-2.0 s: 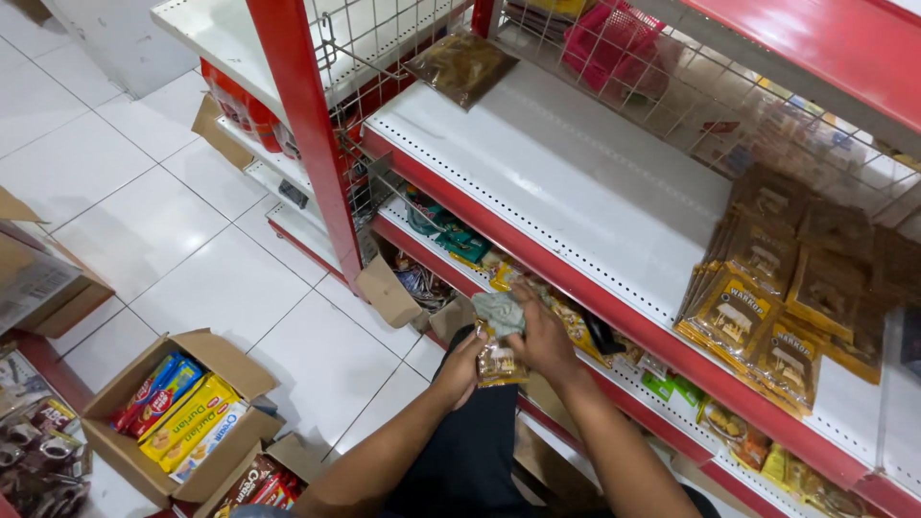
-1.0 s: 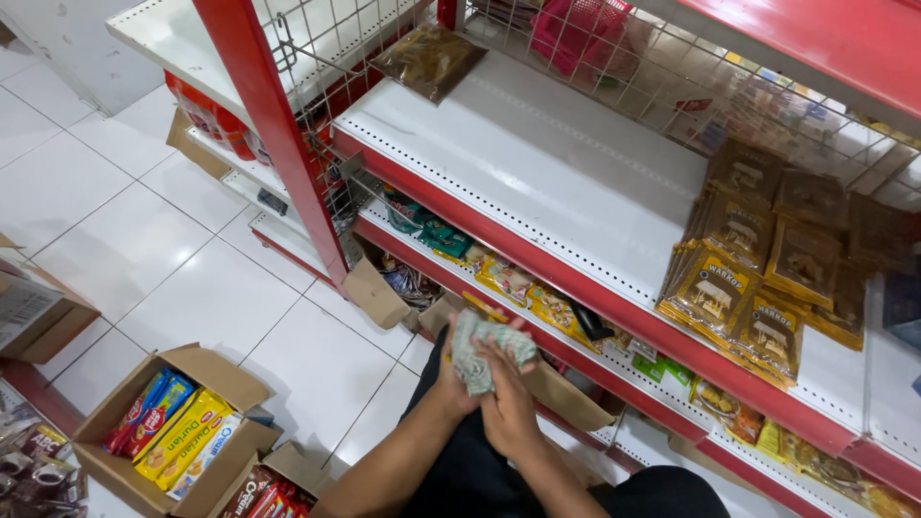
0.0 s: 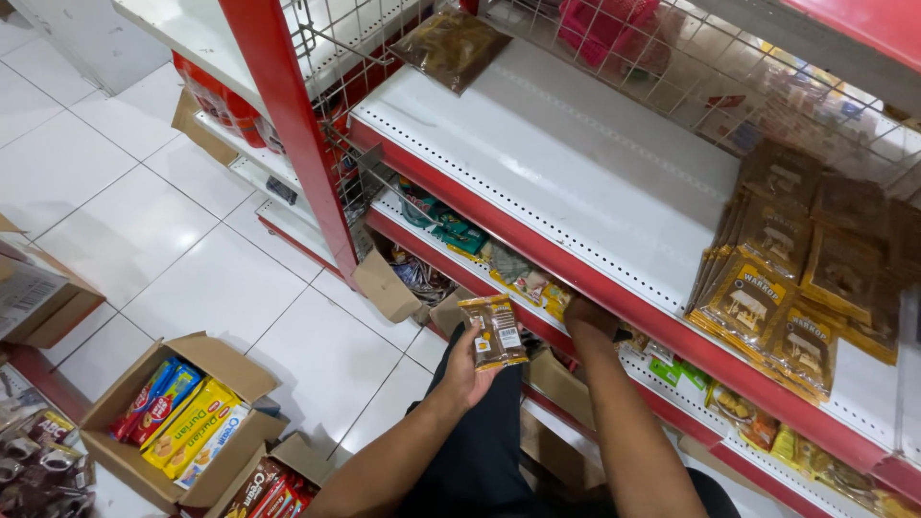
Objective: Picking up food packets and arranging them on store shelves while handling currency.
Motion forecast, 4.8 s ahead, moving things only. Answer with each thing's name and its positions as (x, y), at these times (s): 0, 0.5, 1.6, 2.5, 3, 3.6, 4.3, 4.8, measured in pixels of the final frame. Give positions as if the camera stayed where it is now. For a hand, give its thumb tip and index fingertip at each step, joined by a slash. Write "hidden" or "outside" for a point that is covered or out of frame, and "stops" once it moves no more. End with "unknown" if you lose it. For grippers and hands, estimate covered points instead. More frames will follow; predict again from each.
brown and yellow Warkop sachet: (494, 332) (482, 322) (496, 332) (651, 411) (745, 413) (800, 373) (795, 370) (800, 361)
left hand: (473, 318)/(502, 310) (471, 316)/(484, 303) (499, 344)/(498, 314) (620, 411)/(621, 352) (733, 430)/(746, 377) (802, 404)/(802, 364) (858, 416)/(840, 348) outside
right hand: (577, 281)/(593, 266) (560, 336)/(574, 314) (585, 283)/(596, 267) (670, 434)/(668, 398) (764, 442)/(753, 427) (841, 400)/(845, 398) outside outside

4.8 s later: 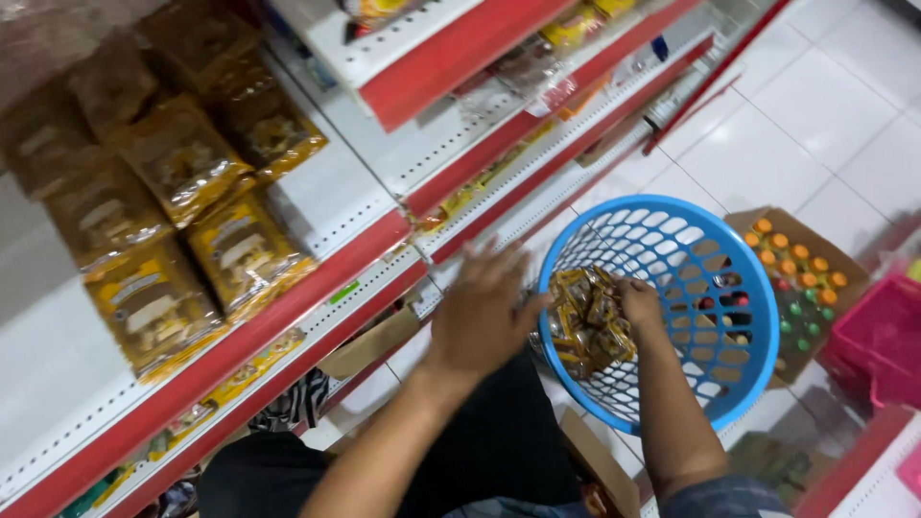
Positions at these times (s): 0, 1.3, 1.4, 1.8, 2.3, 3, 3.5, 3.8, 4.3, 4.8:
brown and yellow Warkop sachet: hidden hidden hidden hidden hidden (583, 322) (563, 280) (449, 339) (192, 514) (219, 510)
pale green checked cloth: (142, 458) (142, 458) (142, 458) (142, 458) (142, 458) (142, 458) (142, 458) (142, 458) (142, 458) (169, 476)
left hand: (546, 294)/(520, 249) (566, 337)/(560, 327) (565, 333)/(561, 328) (568, 323)/(563, 320) (566, 327)/(562, 320) outside/(654, 489) unknown
right hand: (620, 279)/(612, 284) (545, 281)/(552, 274) (545, 284)/(554, 277) (567, 280)/(572, 277) (556, 275)/(562, 266) (588, 325)/(592, 317) (565, 287)/(570, 272) (460, 336)/(464, 326) outside/(204, 514) (124, 458)/(115, 422)

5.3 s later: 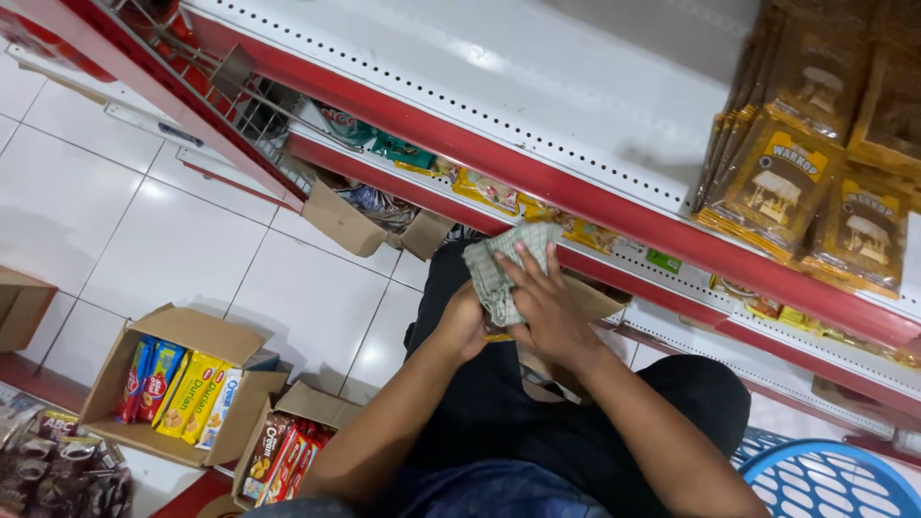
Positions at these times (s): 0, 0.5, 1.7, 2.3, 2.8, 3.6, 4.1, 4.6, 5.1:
brown and yellow Warkop sachet: (497, 328) (484, 297) (430, 301) (398, 289) (366, 262) (383, 267) (487, 314) (540, 352) (769, 361)
pale green checked cloth: (509, 268) (617, 324) (484, 174) stops
black barcode scanner: hidden hidden (623, 199) (549, 217) (499, 262) (523, 215) hidden hidden hidden
left hand: (491, 275)/(511, 268) (467, 262)/(480, 263) (399, 272)/(427, 267) (364, 257)/(368, 245) (334, 257)/(356, 198) (316, 256)/(372, 208) (466, 299)/(494, 268) (540, 349)/(541, 316) (731, 375)/(725, 322)
right hand: (515, 311)/(512, 293) (612, 340)/(618, 318) (542, 152)/(553, 134) (535, 263)/(556, 221) (492, 316)/(497, 314) (521, 268)/(538, 235) (592, 202)/(609, 180) (561, 367)/(563, 347) (799, 393)/(823, 354)

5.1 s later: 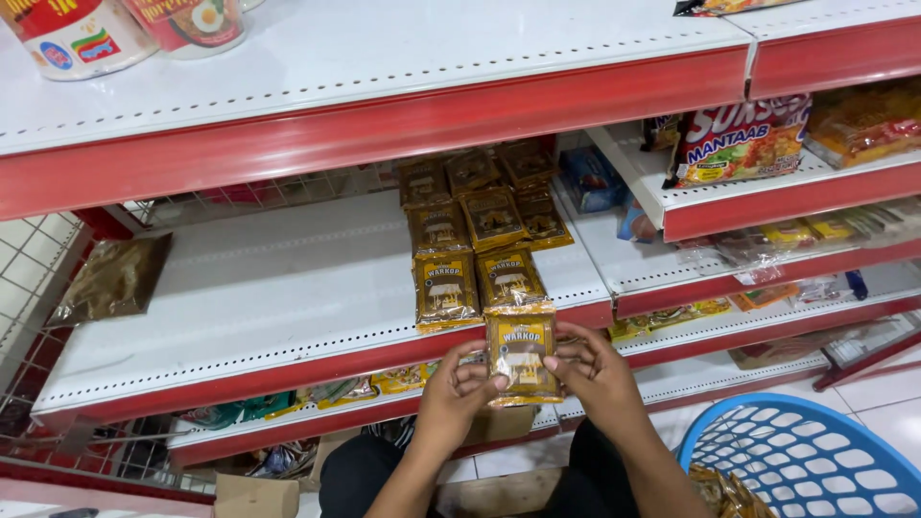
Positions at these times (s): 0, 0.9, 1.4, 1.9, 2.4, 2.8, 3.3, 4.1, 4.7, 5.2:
brown and yellow Warkop sachet: (521, 355) (515, 283) (520, 285) (499, 295) stops
brown sachet with yellow border: hidden hidden hidden hidden hidden hidden hidden hidden (720, 492) (617, 451)
left hand: (503, 381)/(490, 350) (522, 279)/(518, 247) (522, 277)/(521, 247) (680, 410)/(700, 393) (701, 427)/(718, 377) (692, 409)/(734, 376) (700, 401)/(752, 374) (695, 396)/(749, 373) (700, 401)/(720, 373) (593, 468)/(604, 445)
right hand: (551, 361)/(556, 327) (540, 250)/(543, 245) (555, 272)/(552, 265) (692, 383)/(697, 369) (658, 480)/(661, 480) (679, 473)/(681, 469) (678, 490)/(694, 487) (747, 504)/outside (725, 497)/(734, 494) (625, 483)/(624, 456)

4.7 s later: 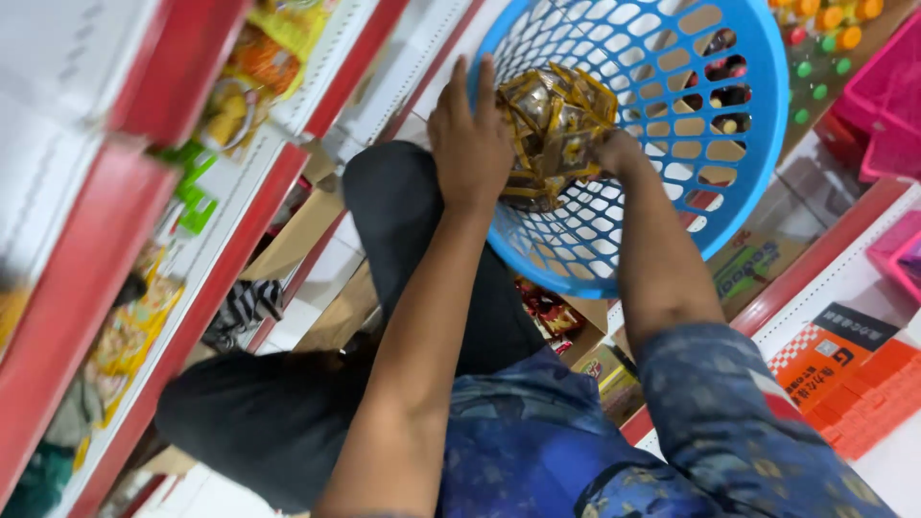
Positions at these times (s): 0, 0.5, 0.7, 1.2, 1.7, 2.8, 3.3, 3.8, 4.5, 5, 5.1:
brown sachet with yellow border: (580, 151) (414, 300) (316, 410) outside (228, 512) (268, 489) outside outside outside outside outside
pale green checked cloth: (75, 410) (75, 410) (75, 410) (75, 410) hidden (236, 466) (198, 434) (154, 460) stops
black barcode scanner: (129, 289) (129, 289) (129, 289) (129, 289) (129, 289) hidden hidden hidden (274, 492) (208, 366) hidden
left hand: (489, 115)/(486, 59) (396, 350)/(402, 296) (289, 425)/(305, 388) outside outside/(206, 509) (224, 506)/(237, 454) outside outside outside/(202, 512) outside/(195, 517) outside/(203, 505)
right hand: (586, 154)/(593, 142) (442, 327)/(428, 292) (348, 428)/(334, 398) (135, 458)/(126, 447) (121, 450)/(77, 446) (267, 500)/(224, 495) (199, 462)/(187, 454) (159, 388)/(131, 367) (291, 515)/(287, 515) (197, 391)/(167, 375) (182, 378)/(151, 362)

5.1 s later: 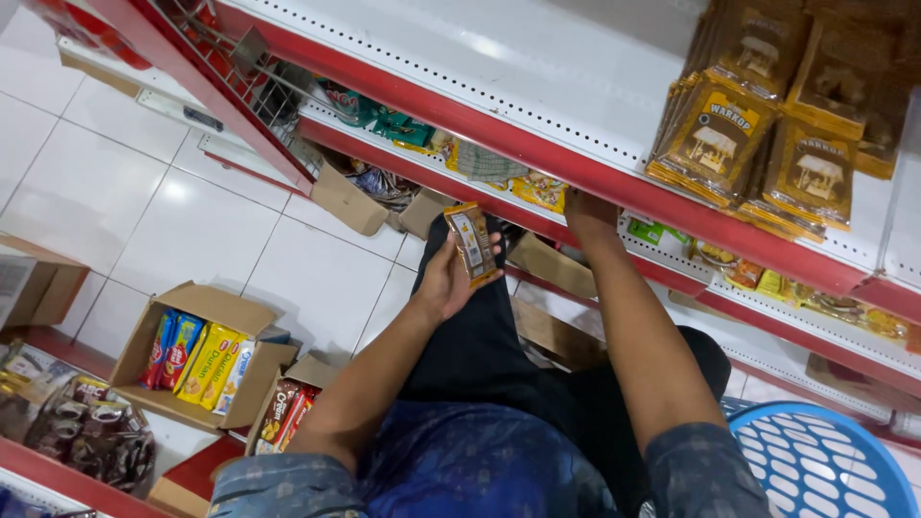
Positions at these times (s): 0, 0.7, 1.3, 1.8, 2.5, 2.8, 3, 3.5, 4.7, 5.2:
brown sachet with yellow border: (473, 245) (563, 304) outside (920, 143) (918, 116) outside outside outside hidden hidden
left hand: (451, 233)/(484, 222) (546, 318)/(548, 297) (701, 312)/(709, 297) (694, 342)/(699, 334) (636, 339)/(638, 340) (628, 340)/(630, 343) (628, 338)/(631, 342) (628, 341)/(631, 344) (802, 451)/(817, 440) (817, 467)/(814, 453)
right hand: (566, 185)/(580, 163) (576, 326)/(573, 310) outside outside (886, 162)/outside (913, 163)/outside (910, 166)/outside outside (666, 448)/(668, 448) (703, 480)/(716, 489)

